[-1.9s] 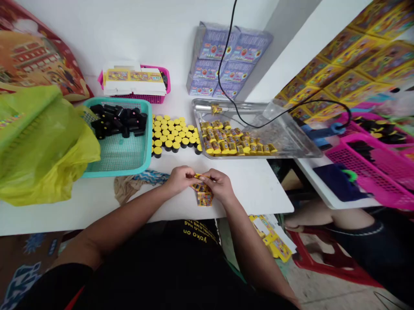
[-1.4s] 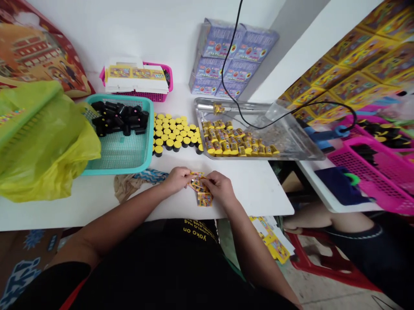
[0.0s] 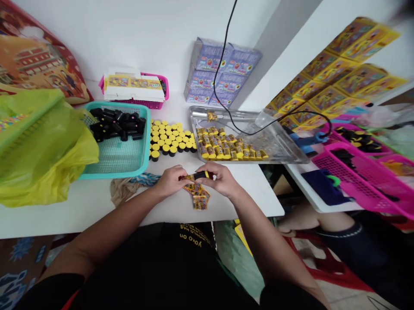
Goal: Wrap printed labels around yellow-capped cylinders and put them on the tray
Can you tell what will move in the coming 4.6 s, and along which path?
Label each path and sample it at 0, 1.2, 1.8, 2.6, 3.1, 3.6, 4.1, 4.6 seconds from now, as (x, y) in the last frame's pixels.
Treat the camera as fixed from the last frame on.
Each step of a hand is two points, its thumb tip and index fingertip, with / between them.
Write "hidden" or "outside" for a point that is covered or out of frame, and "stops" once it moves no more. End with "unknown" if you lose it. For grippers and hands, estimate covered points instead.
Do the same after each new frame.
yellow-capped black cylinder: (202, 175) (197, 173) (197, 175) (191, 177) (187, 176) stops
left hand: (192, 181)/(186, 182) (196, 182)/(195, 179) (195, 176)/(189, 178) (188, 167)/(187, 173) (185, 166)/(188, 167) (187, 167)/(190, 172) (187, 166)/(189, 171) (190, 170)/(191, 174)
right hand: (196, 181)/(197, 175) (189, 169)/(189, 175) (199, 177)/(196, 169) (187, 181)/(191, 171) (185, 181)/(186, 170) (188, 179)/(186, 172) (189, 179)/(190, 169) (189, 181)/(186, 173)

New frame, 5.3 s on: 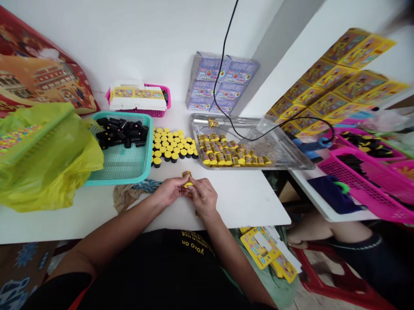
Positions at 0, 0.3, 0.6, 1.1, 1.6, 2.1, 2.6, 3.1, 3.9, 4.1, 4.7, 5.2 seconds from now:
yellow printed label: (188, 177) (188, 178) (188, 176) (187, 178) (188, 177) (188, 178) (189, 178) (188, 179) (224, 145) hidden hidden hidden
yellow-capped black cylinder: (188, 182) (190, 183) (188, 182) (188, 184) (189, 182) (189, 183) (189, 183) (188, 184) (224, 147) hidden hidden hidden
left hand: (189, 176)/(190, 180) (190, 177)/(190, 180) (189, 175)/(188, 179) (189, 175)/(188, 181) (188, 174)/(189, 179) (190, 176)/(190, 182) (190, 176)/(190, 181) (190, 176)/(190, 182) (190, 179)/(184, 181) (192, 189)/(186, 186) (156, 190)/(155, 192) (191, 186)/(188, 185)
right hand: (191, 186)/(187, 177) (192, 186)/(190, 179) (189, 187)/(189, 178) (189, 187)/(187, 182) (190, 186)/(189, 178) (192, 187)/(189, 181) (191, 186)/(189, 179) (190, 186)/(189, 180) (219, 145)/(224, 146) (219, 156)/(219, 160) (205, 180)/(205, 185) (205, 182)/(206, 186)

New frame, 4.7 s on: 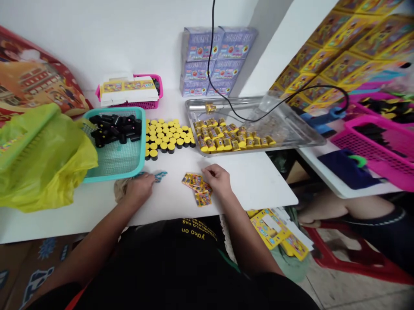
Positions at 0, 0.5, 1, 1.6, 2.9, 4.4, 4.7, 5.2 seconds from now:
yellow printed label: (192, 180) (193, 179) (191, 173) (189, 168) (184, 166) (190, 168) (188, 169) (187, 172)
left hand: (155, 183)/(154, 185) (190, 176)/(186, 175) (191, 171)/(189, 175) (187, 167)/(183, 173) (191, 172)/(187, 167) (190, 170)/(188, 167) stops
right hand: (203, 168)/(204, 173) (202, 170)/(204, 174) (195, 174)/(195, 174) (192, 152)/(193, 154) (187, 160)/(198, 157) (198, 156)/(206, 158) (195, 159)/(205, 160) (189, 160)/(201, 162)

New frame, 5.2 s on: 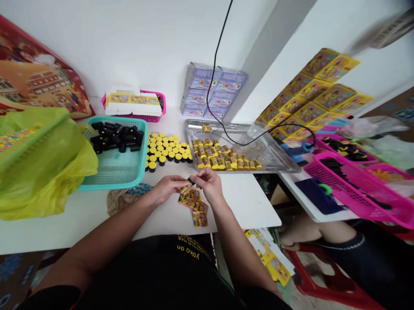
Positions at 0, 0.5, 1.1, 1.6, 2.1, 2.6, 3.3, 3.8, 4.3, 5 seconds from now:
yellow printed label: (186, 187) (181, 184) (184, 179) (184, 182) (180, 175) stops
yellow-capped black cylinder: (192, 180) (184, 182) (187, 179) (188, 182) (181, 178) stops
left hand: (189, 183)/(187, 182) (186, 178)/(182, 181) (188, 178)/(182, 180) (185, 175)/(183, 180) (180, 171)/(182, 172) (179, 169)/(182, 175) (181, 170)/(184, 174) (182, 171)/(183, 176) stops
right hand: (190, 175)/(200, 178) (185, 183)/(191, 180) (187, 180)/(185, 175) (185, 186)/(183, 176) (182, 181)/(178, 174) (182, 183)/(177, 175) (182, 184)/(181, 176) stops

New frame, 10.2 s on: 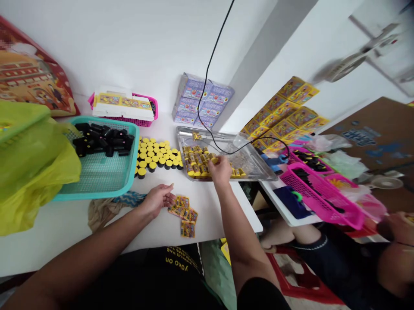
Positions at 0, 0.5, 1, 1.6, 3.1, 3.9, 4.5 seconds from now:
yellow printed label: (182, 203) (182, 203) (181, 204) (182, 196) (159, 190) stops
left hand: (176, 183)/(172, 190) (177, 190)/(172, 197) (133, 201)/(133, 204) (181, 198)/(177, 191) (162, 180)/(159, 187) stops
right hand: (210, 161)/(215, 158) (198, 187)/(199, 190) (182, 201)/(183, 195) (184, 198)/(187, 194) (159, 195)/(158, 189) (159, 204)/(158, 190) (158, 203)/(159, 192)

